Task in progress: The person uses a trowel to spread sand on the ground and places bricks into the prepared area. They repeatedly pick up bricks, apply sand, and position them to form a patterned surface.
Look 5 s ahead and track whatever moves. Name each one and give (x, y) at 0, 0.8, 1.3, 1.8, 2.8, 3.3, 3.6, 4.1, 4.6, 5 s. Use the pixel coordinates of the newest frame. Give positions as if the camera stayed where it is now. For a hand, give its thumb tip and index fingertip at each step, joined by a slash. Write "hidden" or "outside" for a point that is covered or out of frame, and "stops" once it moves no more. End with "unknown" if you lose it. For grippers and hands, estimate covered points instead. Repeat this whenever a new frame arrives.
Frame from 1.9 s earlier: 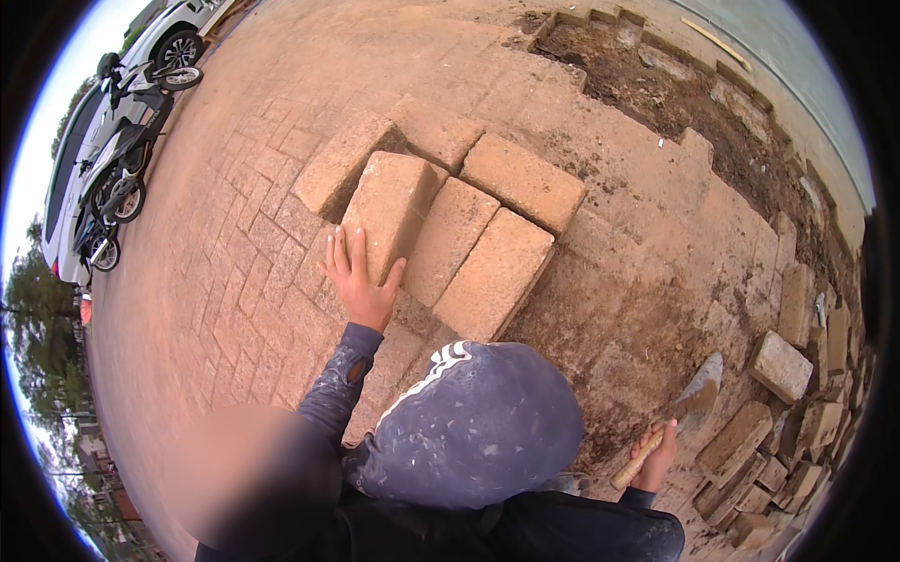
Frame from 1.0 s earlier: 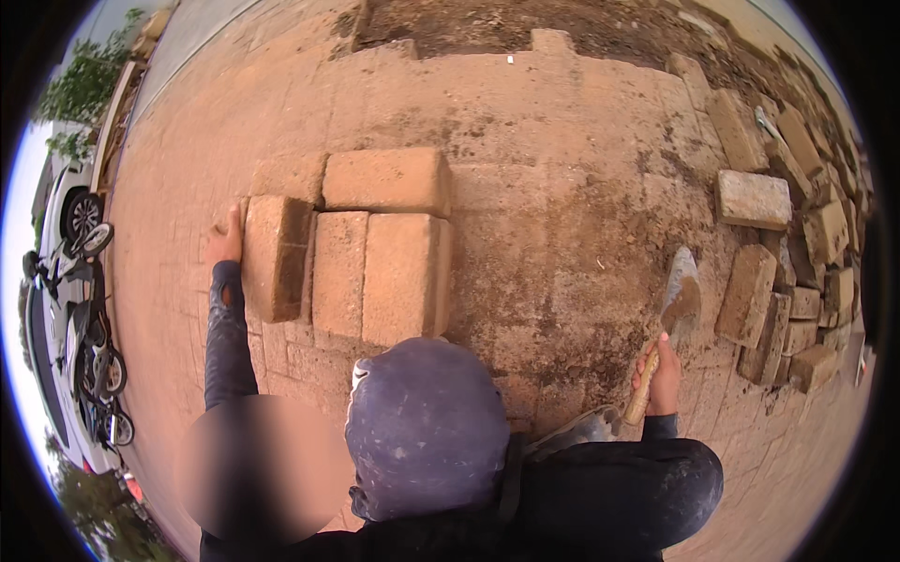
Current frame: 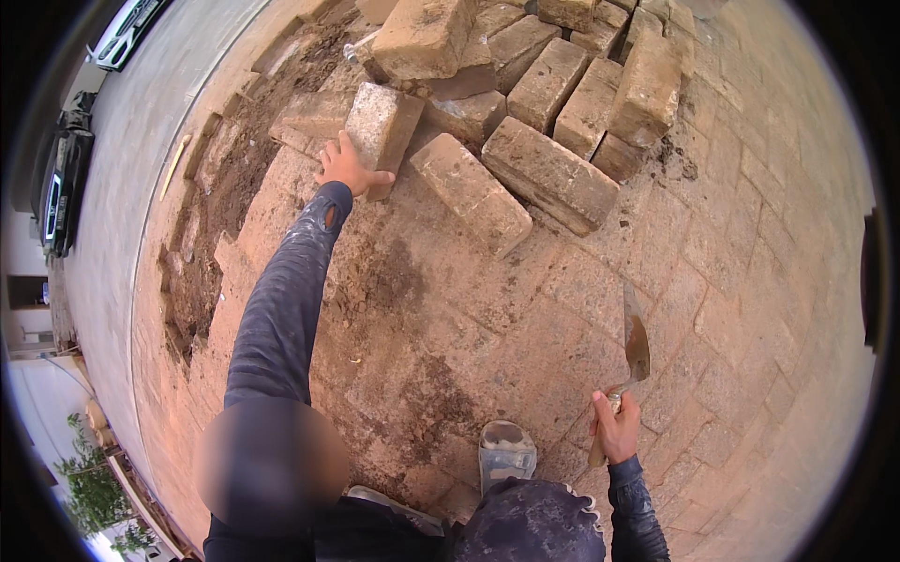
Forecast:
trowel with wooden handle: (634, 362) (589, 373) (440, 351) (345, 351) (352, 323) (469, 431) (453, 372) (413, 380) (457, 467) (413, 462)
paving brick with whitish face: (381, 133) (306, 308) (291, 358) (281, 334) (274, 342) (285, 334) (288, 335) (291, 359) (296, 343) (294, 351)
left hand: (386, 178)/(339, 132) (311, 299)/(286, 290) (288, 378)/(265, 313) (291, 352)/(244, 320) (291, 359)/(242, 338) (275, 324)/(243, 278) (284, 339)/(252, 284) (286, 359)/(250, 318) (299, 330)/(262, 290) (293, 336)/(260, 286)
right hand: (596, 392)/(600, 403) (550, 408)/(555, 415) (415, 392)/(444, 397) (346, 394)/(372, 397) (352, 345)/(377, 361) (497, 428)/(490, 415) (480, 355)/(466, 353) (438, 361)/(421, 362) (467, 449)/(452, 451) (431, 445)/(414, 446)

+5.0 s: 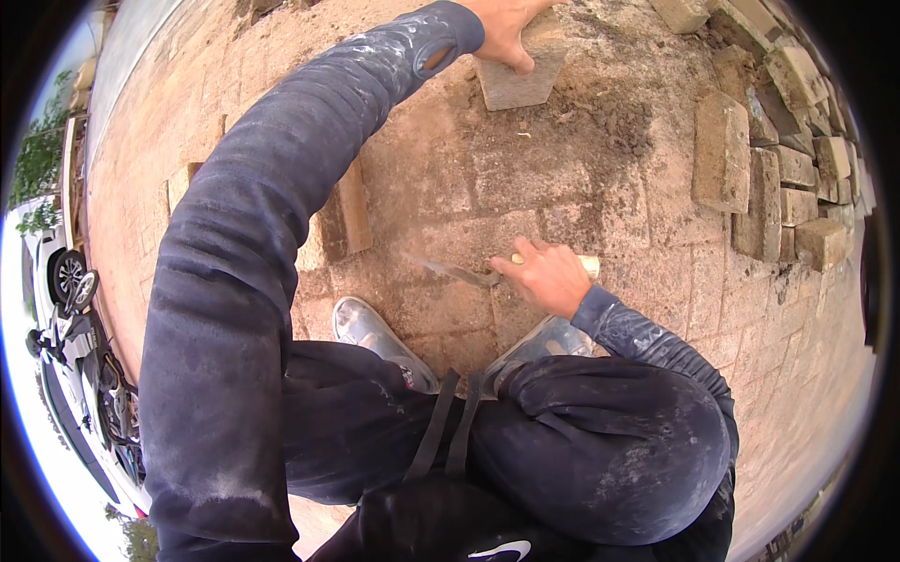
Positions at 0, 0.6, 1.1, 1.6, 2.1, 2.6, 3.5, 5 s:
trowel with wooden handle: (481, 277) (457, 229) (467, 167) (445, 178) (540, 258) (485, 175) (435, 119) (531, 166)
paving brick with whitish face: (519, 70) (502, 55) (515, 67) (524, 57) (454, 107) (421, 248) (419, 259) (420, 255)
left hand: (525, 60)/outside (502, 45)/outside (550, 44)/outside (543, 49)/outside (425, 142)/(475, 74) (396, 294)/(429, 234) (406, 317)/(447, 265) (391, 306)/(430, 252)
right hand: (518, 275)/(500, 262) (488, 223)/(476, 210) (491, 175)/(482, 161) (476, 176)/(462, 166) (570, 254)/(555, 241) (520, 164)/(506, 151) (467, 122)/(464, 119) (569, 185)/(557, 170)

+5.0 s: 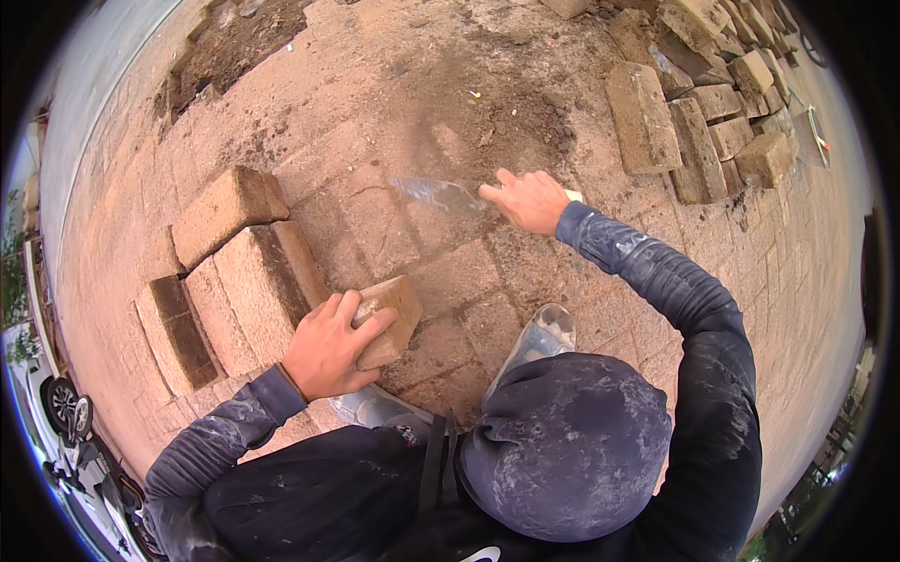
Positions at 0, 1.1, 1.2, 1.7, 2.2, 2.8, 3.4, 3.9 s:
trowel with wooden handle: (464, 198) (378, 218) (384, 180) (374, 196) (410, 263) (458, 350) (505, 291) (538, 231)
paving brick with whitish face: (385, 318) (383, 323) (383, 326) (397, 396) (378, 394) (341, 398) (360, 361) (357, 302)
left hand: (374, 370)/(392, 313) (388, 373)/(411, 318) (385, 376)/(407, 321) (409, 451)/(426, 404) (396, 442)/(411, 406) (341, 460)/(331, 399) (350, 416)/(334, 352) (342, 350)/(327, 285)
right hand: (504, 204)/(489, 193) (415, 203)/(404, 198) (418, 180)/(407, 174) (403, 185)/(394, 181) (443, 248)/(431, 247) (491, 326)/(475, 325) (534, 272)/(520, 272) (572, 226)/(561, 216)

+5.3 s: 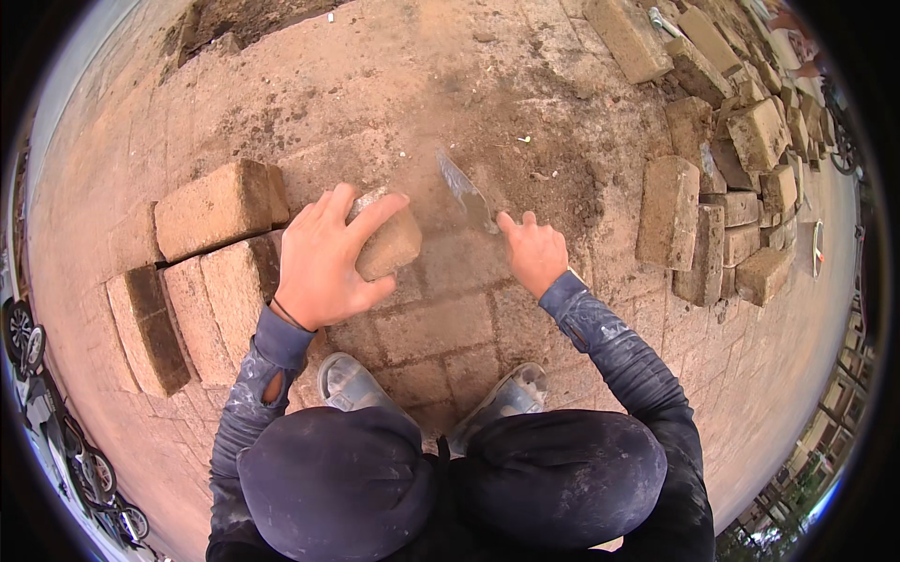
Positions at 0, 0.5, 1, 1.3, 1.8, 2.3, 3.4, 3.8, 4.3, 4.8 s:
trowel with wooden handle: (481, 214) (492, 141) (483, 119) (503, 153) (558, 170) (474, 238) (531, 198) (479, 208) (333, 198) (346, 204)
paving brick with whitish face: (387, 236) (393, 239) (409, 233) (400, 230) (386, 234) (406, 226) (342, 204) (348, 295) (348, 297) (339, 295)
left hand: (378, 276)/(397, 202) (390, 278)/(410, 203) (402, 272)/(418, 202) (395, 269)/(412, 197) (387, 267)/(395, 178) (355, 289)/(383, 196) (353, 246)/(280, 191) (331, 342)/(298, 352) (361, 355)/(386, 366) (339, 344)/(366, 352)
right hand: (524, 227)/(518, 211) (514, 171)/(509, 158) (506, 151)/(509, 139) (530, 177)/(531, 164) (585, 194)/(583, 181) (473, 280)/(477, 273) (534, 225)/(539, 234) (492, 235)/(500, 239) (344, 227)/(342, 222) (352, 231)/(360, 212)

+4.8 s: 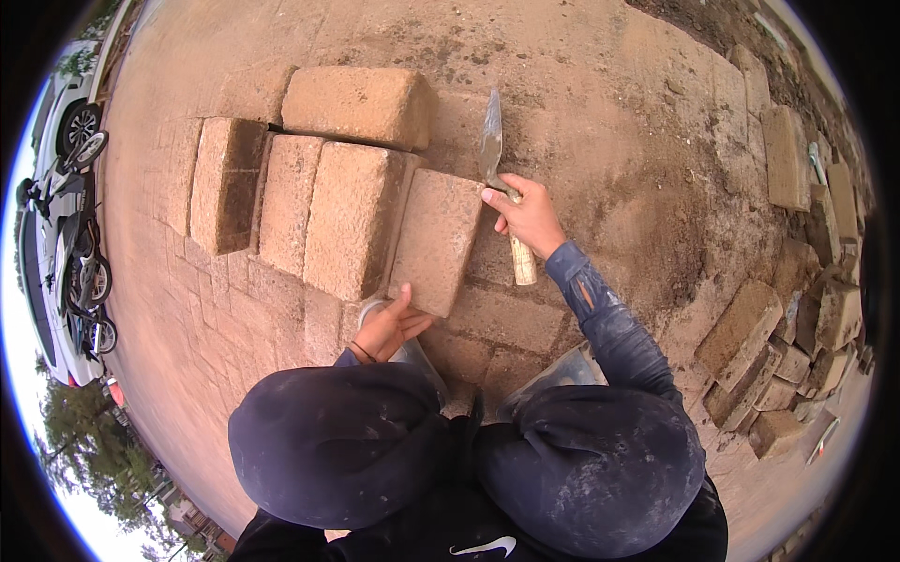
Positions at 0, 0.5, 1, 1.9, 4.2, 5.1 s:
trowel with wooden handle: (492, 166) (498, 201) (609, 228) (639, 392) (630, 257) (642, 280)
paving brick with whitish face: (436, 242) (438, 234) (468, 255) stops
dirt-caked brown paving brick: (737, 333) (737, 333) (737, 333) (748, 336) (599, 200) (603, 202)
left hand: (413, 287)/(429, 304) (438, 295)/(450, 312) (447, 289)/(446, 294) (613, 254)/(611, 221) (540, 206)/(613, 137) (547, 203)/(616, 135)
right hand: (485, 193)/(495, 179) (470, 228)/(491, 215) (593, 258)/(604, 260) (722, 361)/(753, 377) (642, 297)/(642, 302) (638, 303)/(633, 312)

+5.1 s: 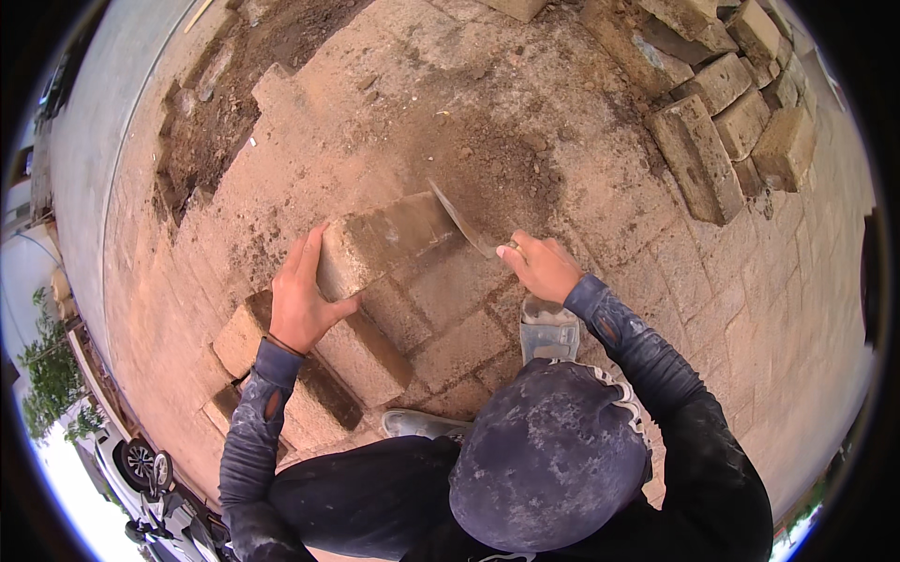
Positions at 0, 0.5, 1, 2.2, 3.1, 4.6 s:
trowel with wooden handle: (478, 242) (515, 212) (503, 238) (526, 268) (547, 260) (529, 187)
dirt-caked brown paving brick: (387, 242) (446, 292) (452, 297) (466, 296) (475, 290) (365, 254)
left hand: (352, 295)/(321, 220) (416, 349)/(455, 328) (435, 359)/(483, 355) (483, 340)/(421, 280) (512, 324)/(443, 268) (362, 260)/(317, 262)
right hand: (495, 258)/(513, 260) (546, 244)/(557, 231) (541, 269)/(554, 257) (565, 318)/(568, 295) (578, 331)/(584, 306) (542, 249)/(550, 235)

